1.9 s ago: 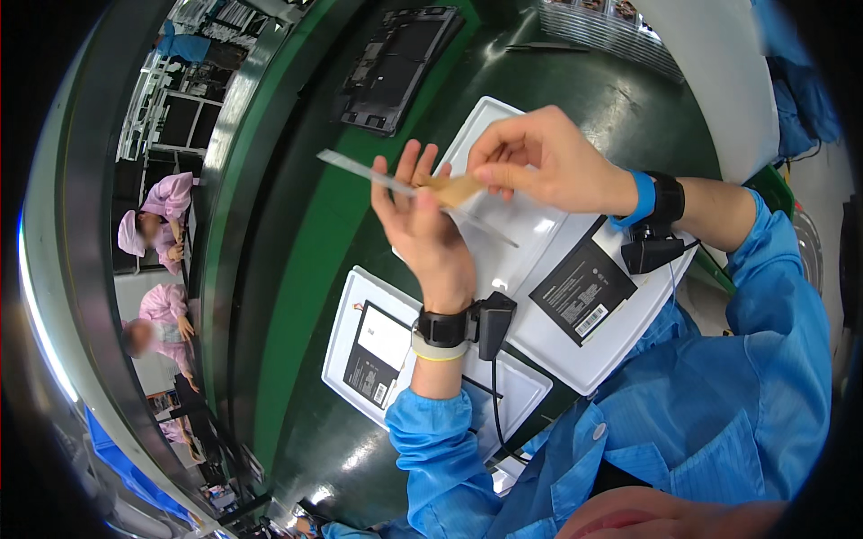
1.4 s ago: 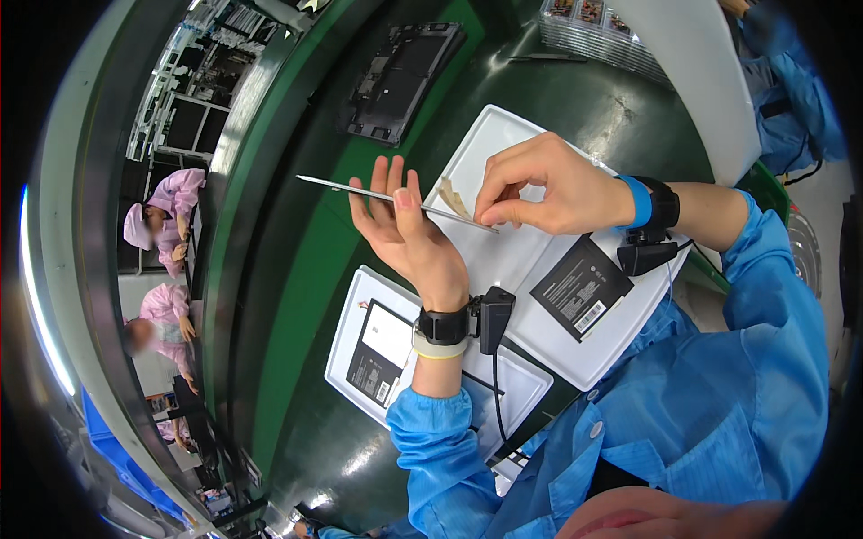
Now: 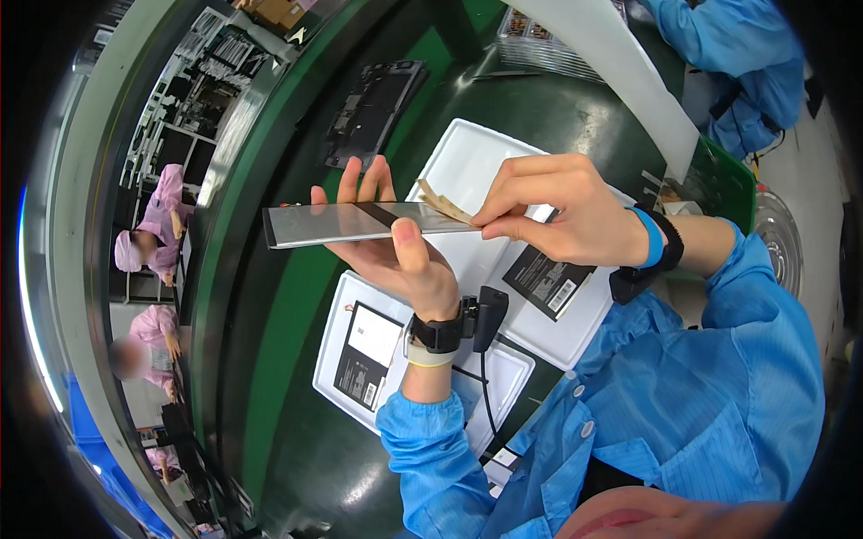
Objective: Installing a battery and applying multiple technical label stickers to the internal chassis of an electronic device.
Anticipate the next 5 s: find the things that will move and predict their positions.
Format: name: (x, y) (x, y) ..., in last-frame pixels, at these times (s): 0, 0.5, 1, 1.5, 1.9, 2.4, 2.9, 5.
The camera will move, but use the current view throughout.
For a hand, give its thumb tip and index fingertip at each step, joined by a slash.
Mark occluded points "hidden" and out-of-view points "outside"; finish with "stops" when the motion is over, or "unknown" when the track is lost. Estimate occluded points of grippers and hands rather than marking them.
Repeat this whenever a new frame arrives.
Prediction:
black and silver flat battery: (378, 222) (367, 224) (399, 206) (411, 165) (382, 60) (370, 53) (381, 67) (363, 165)
tan adhesive backing strips: (445, 203) (696, 87) (681, 208) hidden hidden hidden hidden hidden
open dark device chassis: (375, 112) (375, 112) (375, 112) (375, 112) (375, 112) (364, 131) (361, 133) (354, 164)
left hand: (387, 215)/(317, 184) (306, 236)/(355, 158) (396, 206)/(386, 153) (446, 203)/(352, 131) (334, 147)/(324, 144) (388, 125)/(384, 135) (369, 120)/(366, 126) (370, 226)/(316, 187)
right hand: (495, 230)/(486, 216) (744, 118)/(738, 98) (702, 214)/(706, 212) (393, 109)/(391, 94) (380, 10)/(373, 5) (369, 9)/(364, 2) (383, 22)/(377, 17) (359, 120)/(357, 114)

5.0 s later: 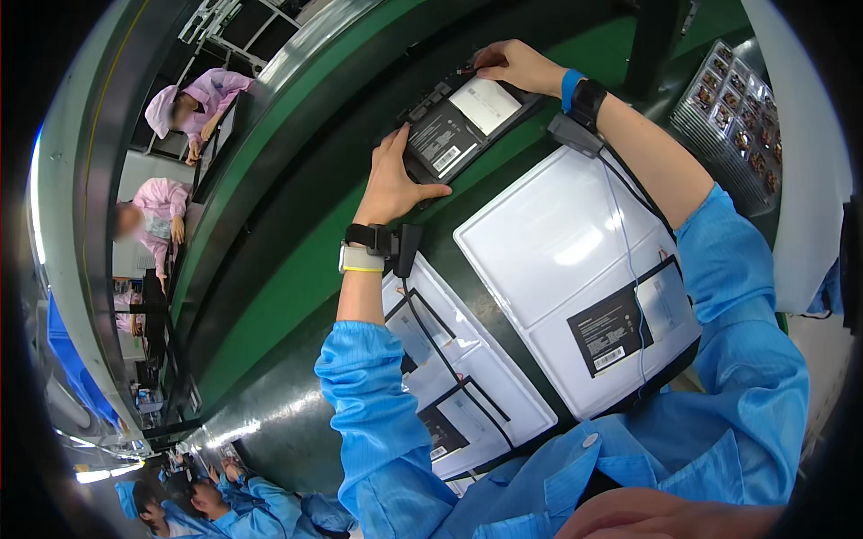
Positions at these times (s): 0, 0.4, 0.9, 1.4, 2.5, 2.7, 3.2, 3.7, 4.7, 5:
black and silver flat battery: (462, 125) (457, 132) (455, 137) (453, 138) (442, 150) (438, 148) (423, 150) (408, 163) (432, 270) (445, 265)
open dark device chassis: (456, 121) (450, 126) (444, 135) (432, 137) (424, 150) (423, 152) (411, 157) (364, 171) (359, 361) (356, 351)
left hand: (446, 193)/(402, 126) (442, 202)/(402, 136) (438, 206)/(400, 140) (461, 180)/(416, 138) (462, 179)/(420, 134) (465, 176)/(417, 134) (362, 168)/(342, 187) (330, 187)/(320, 180) (325, 285)/(297, 267) (355, 277)/(319, 261)
right hand: (476, 75)/(475, 67) (474, 84)/(474, 73) (494, 122)/(472, 91) (496, 145)/(467, 96) (455, 174)/(429, 124) (457, 172)/(431, 121) (455, 89)/(471, 77) (445, 93)/(452, 71) (480, 178)/(462, 98) (493, 172)/(472, 90)

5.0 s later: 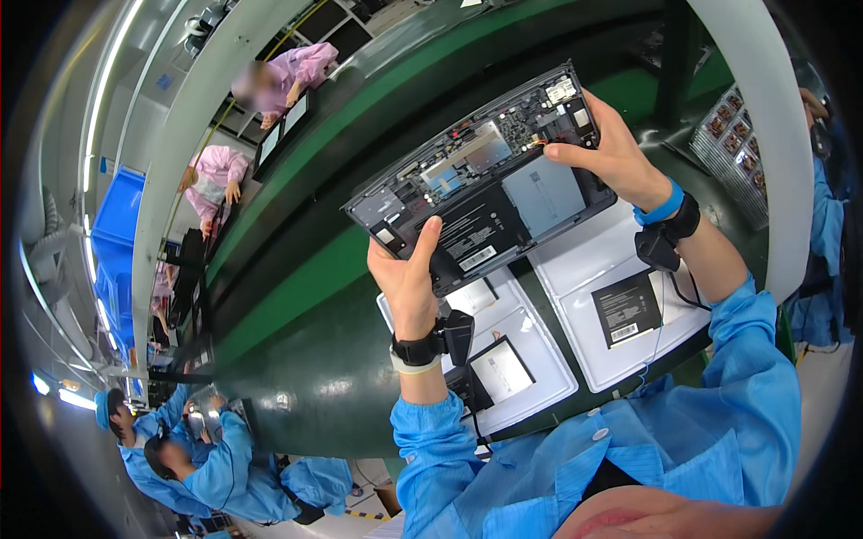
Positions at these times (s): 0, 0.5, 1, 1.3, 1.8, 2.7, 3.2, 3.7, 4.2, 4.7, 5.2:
black and silver flat battery: (507, 216) (511, 225) (514, 216) (516, 219) (523, 230) (508, 371) stops
open dark device chassis: (483, 181) (485, 193) (494, 192) (492, 201) (486, 215) (495, 358) stops
left hand: (435, 220)/(406, 205) (444, 224)/(419, 213) (441, 218)/(430, 204) (442, 227)/(428, 213) (476, 279)/(432, 232) (464, 400)/(433, 385) (498, 412)/(453, 374) (501, 412)/(455, 378) (501, 410)/(456, 376) (503, 411)/(456, 367) (502, 411)/(458, 369)
right hand: (549, 150)/(539, 99) (540, 165)/(534, 121) (545, 152)/(540, 130) (545, 151)/(542, 135) (561, 145)/(552, 128) (574, 351)/(532, 311) (568, 344)/(536, 306) (563, 342)/(538, 306) (563, 340)/(541, 306) (562, 338)/(537, 303) (564, 342)/(530, 303)

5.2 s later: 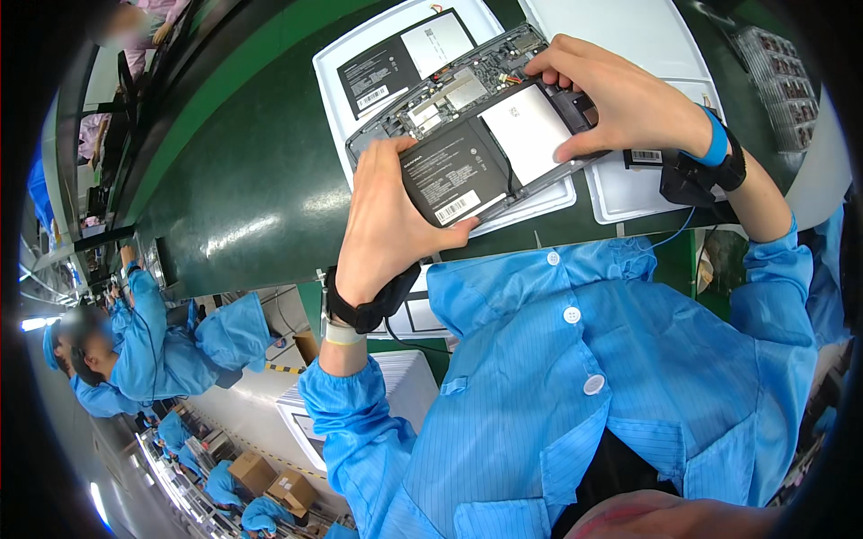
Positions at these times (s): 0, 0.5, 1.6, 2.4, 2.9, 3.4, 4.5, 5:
black and silver flat battery: (485, 154) (465, 141) (485, 163) (489, 163) (486, 175) (489, 178) (484, 165) (493, 163)
left hand: (464, 220)/(412, 143) (446, 201)/(386, 116) (464, 241)/(392, 166) (461, 246)/(415, 167) (467, 247)/(423, 183) (476, 255)/(442, 194) (501, 217)/(469, 150) (388, 212)/(332, 183)
right hand: (567, 143)/(536, 71) (574, 140)/(533, 60) (565, 120)/(578, 102) (597, 195)/(536, 108) (579, 218)/(519, 146) (570, 213)/(523, 148) (544, 206)/(493, 141) (587, 120)/(573, 51)

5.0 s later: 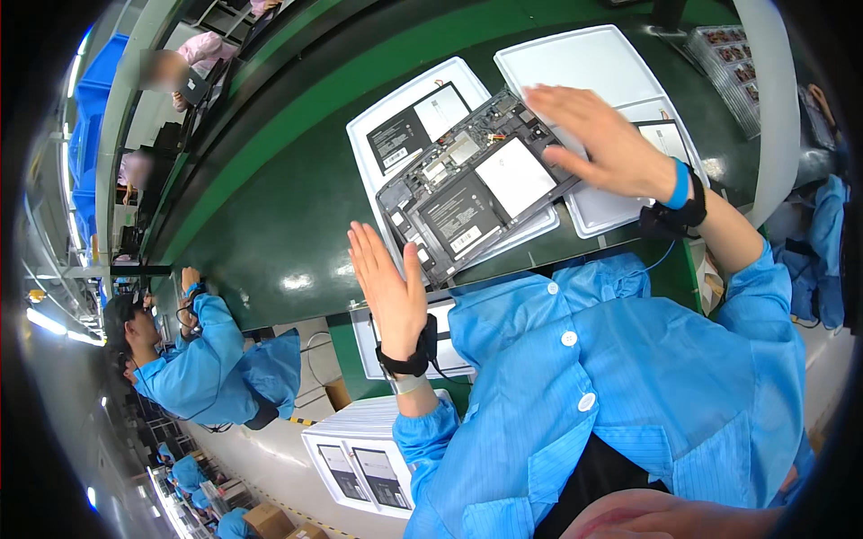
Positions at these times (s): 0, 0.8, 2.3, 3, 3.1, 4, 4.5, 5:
black and silver flat battery: (485, 198) (406, 93) (433, 2) stops
open dark device chassis: (469, 183) (409, 87) outside stops
black and silver flat battery: (658, 143) (658, 143) (592, 90) (554, 70) (555, 70) (561, 100) (531, 85) (533, 88)
tan adhesive backing strips: hidden hidden hidden hidden hidden (586, 81) (560, 62) (557, 71)
left hand: (410, 247)/(366, 224) (305, 153)/(312, 138) (594, 112)/(578, 93) (559, 87)/(542, 72) (565, 88)/(543, 69) (579, 90)/(554, 61) (539, 57)/(522, 49) (557, 72)/(522, 54)
right hand: (554, 154)/(533, 101) (580, 153)/(561, 105) (658, 71)/(648, 72) (599, 73)/(598, 71) (600, 76)/(600, 75) (593, 75)/(593, 82) (595, 76)/(594, 73) (578, 102)/(583, 99)

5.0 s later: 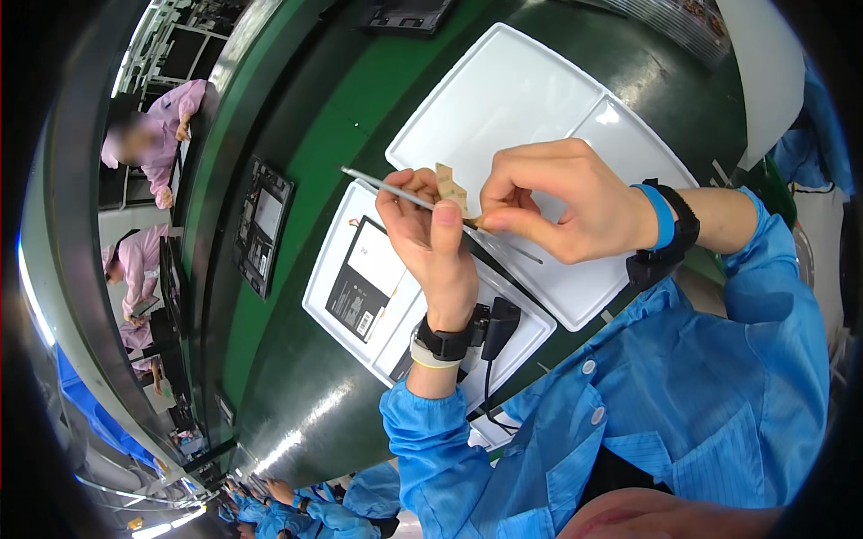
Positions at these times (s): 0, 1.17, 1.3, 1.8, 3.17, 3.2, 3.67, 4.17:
black and silver flat battery: (438, 213) (360, 250) (367, 236) (379, 226) outside outside outside outside
tan adhesive backing strips: (453, 191) (527, 148) (681, 146) (750, 196) hidden hidden hidden hidden
open dark device chassis: (407, 13) (407, 13) (407, 13) (407, 13) (407, 13) (407, 13) (380, 11) (380, 22)
left hand: (454, 199)/(402, 169) (303, 269)/(362, 174) (303, 258)/(359, 173) (316, 235)/(370, 169) (375, 242)/(341, 228) (376, 244)/(343, 229) (396, 88)/(365, 72) (376, 102)/(365, 70)
right hand: (498, 219)/(503, 212) (584, 148)/(589, 142) (758, 152)/(766, 146) (761, 191)/(763, 191) outside outside outside outside

